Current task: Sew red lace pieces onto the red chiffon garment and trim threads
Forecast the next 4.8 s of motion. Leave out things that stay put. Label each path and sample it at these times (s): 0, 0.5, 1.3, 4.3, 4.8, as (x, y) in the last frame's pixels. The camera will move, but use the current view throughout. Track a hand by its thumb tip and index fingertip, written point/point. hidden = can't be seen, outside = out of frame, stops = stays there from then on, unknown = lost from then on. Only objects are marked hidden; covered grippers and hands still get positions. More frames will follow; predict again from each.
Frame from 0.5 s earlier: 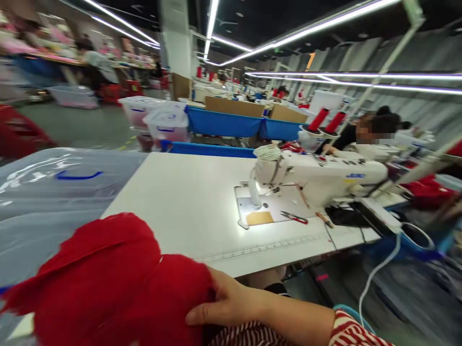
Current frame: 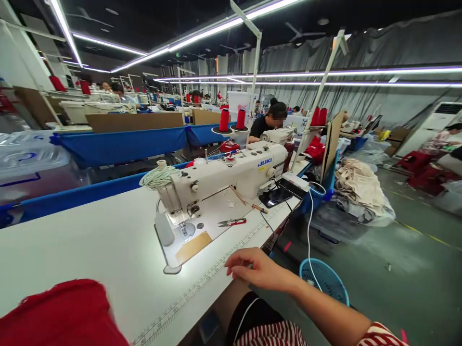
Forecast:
right hand: (233, 272)/(224, 274) (222, 290)/(216, 300) outside unknown

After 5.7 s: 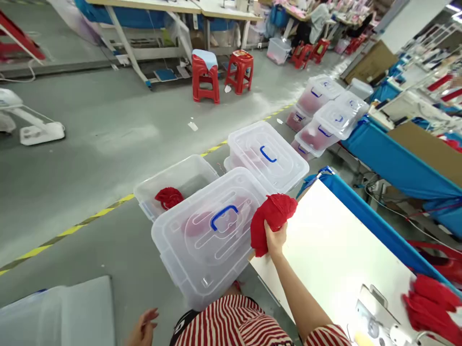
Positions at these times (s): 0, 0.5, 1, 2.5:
stack of red fabric pieces: (271, 220) (248, 259) (241, 262) (211, 267)
left hand: (150, 319)/(155, 311) (239, 280)/(225, 247) (247, 281)/(237, 259) (179, 260)/(178, 266)
right hand: (266, 218)/(277, 216) (255, 250)/(252, 243) (254, 262)/(242, 246) (213, 268)/(215, 254)

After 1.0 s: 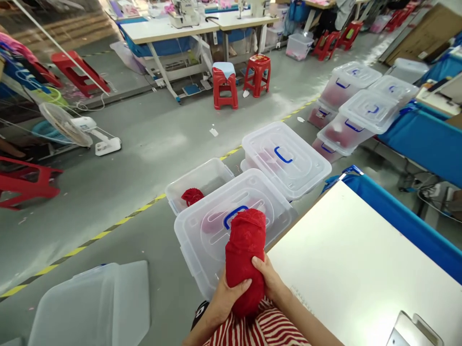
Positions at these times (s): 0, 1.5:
stack of red fabric pieces: (245, 259) (219, 261)
left hand: (249, 279)/(244, 257) (196, 251)/(195, 257)
right hand: (255, 261)/(248, 245) (219, 262)/(224, 250)

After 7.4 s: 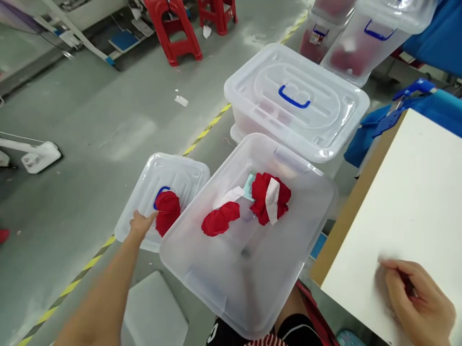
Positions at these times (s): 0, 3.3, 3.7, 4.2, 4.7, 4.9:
stack of red fabric pieces: (167, 211) (176, 202) stops
clear bin lid with blue handle: (162, 200) (182, 199) stops
ruffled red fabric bundle: (270, 198) (448, 271) (453, 268) (444, 260) outside outside
white paper strip: (272, 199) outside outside outside outside outside
left hand: (153, 208)/(139, 204) outside/(407, 255) outside/(429, 266) outside outside outside
right hand: (389, 270)/(384, 265) outside outside outside outside outside

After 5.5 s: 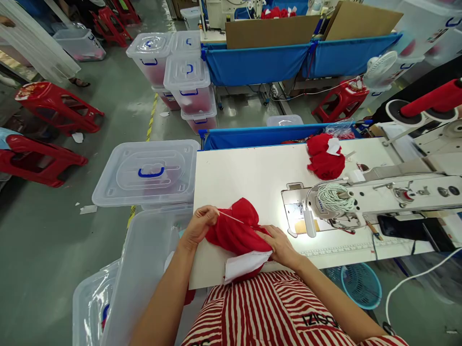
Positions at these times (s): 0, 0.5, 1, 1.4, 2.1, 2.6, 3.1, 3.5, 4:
ruffled red fabric bundle: (238, 235) (241, 243) (245, 247) (239, 268) (235, 234) (238, 217) (237, 219) (242, 221) (233, 230)
white paper strip: (247, 264) (251, 274) (258, 268) (256, 304) (262, 252) (237, 228) (249, 230) (255, 236) hidden
thin white tie string: (230, 217) (213, 214) (202, 227) hidden hidden (200, 214) (198, 216) (203, 214) hidden
left hand: (219, 205)/(215, 213) (212, 203)/(215, 203) (208, 210)/(211, 210) (225, 229)/(221, 231) (188, 211)/(192, 210) (193, 215)/(196, 213) (194, 218)/(199, 218) (202, 210)/(202, 207) (208, 209)/(208, 209)
right hand: (261, 244)/(250, 231) (264, 247)/(257, 245) (265, 251)/(256, 245) (258, 265)/(250, 270) (267, 236)/(261, 228) (264, 229)/(245, 212) (240, 222)/(250, 183) (257, 226)/(251, 210) (234, 235)/(218, 209)

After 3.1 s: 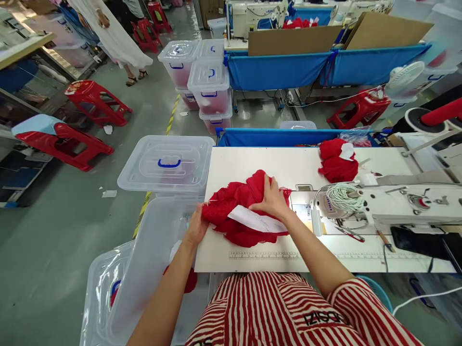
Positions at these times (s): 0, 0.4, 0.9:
ruffled red fabric bundle: (245, 210) (250, 213) (240, 219)
left hand: (207, 203)/(211, 205) (214, 198)/(214, 196) (219, 197)/(219, 197)
right hand: (248, 213)/(260, 178) (263, 220)/(259, 204) (241, 225)/(228, 198)

